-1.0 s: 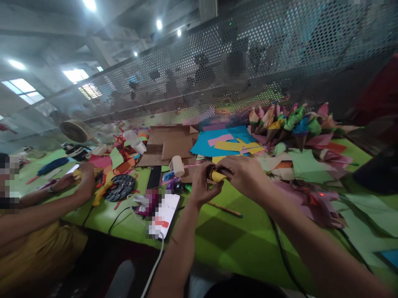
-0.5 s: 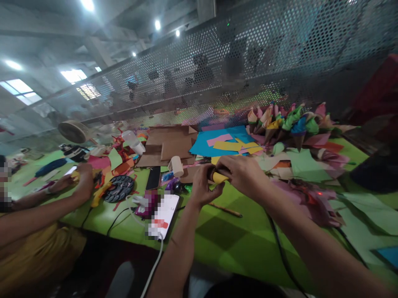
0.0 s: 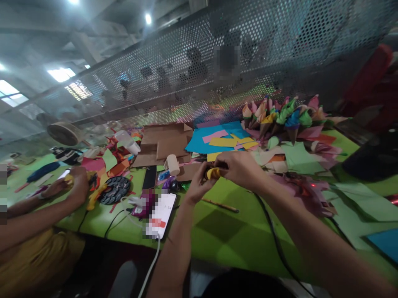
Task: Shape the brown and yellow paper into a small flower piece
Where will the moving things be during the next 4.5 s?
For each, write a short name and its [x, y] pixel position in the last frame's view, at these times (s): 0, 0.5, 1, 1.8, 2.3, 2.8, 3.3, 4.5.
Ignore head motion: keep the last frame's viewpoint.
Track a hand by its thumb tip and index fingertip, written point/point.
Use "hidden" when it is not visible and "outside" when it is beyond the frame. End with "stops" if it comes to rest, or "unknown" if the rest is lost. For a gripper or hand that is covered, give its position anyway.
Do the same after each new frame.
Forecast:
brown and yellow paper flower piece: [213, 173] [214, 173] [204, 170] [201, 171] [200, 167] [207, 169] [208, 170] [216, 177]
pink hot glue gun: [310, 193] [310, 193] [310, 193] [310, 193] [310, 193] [310, 193] [321, 180] [264, 176]
left hand: [216, 178]/[215, 168] [218, 178]/[217, 168] [212, 173]/[207, 163] [207, 175]/[202, 164] [207, 172]/[202, 162] [213, 175]/[207, 163] [214, 177]/[209, 166] [218, 185]/[216, 173]
right hand: [218, 169]/[217, 171] [218, 170]/[218, 172] [214, 171]/[210, 173] [214, 169]/[199, 164] [263, 179]/[248, 166] [331, 201]/[336, 204] [322, 190]/[326, 181] [255, 185]/[259, 189]

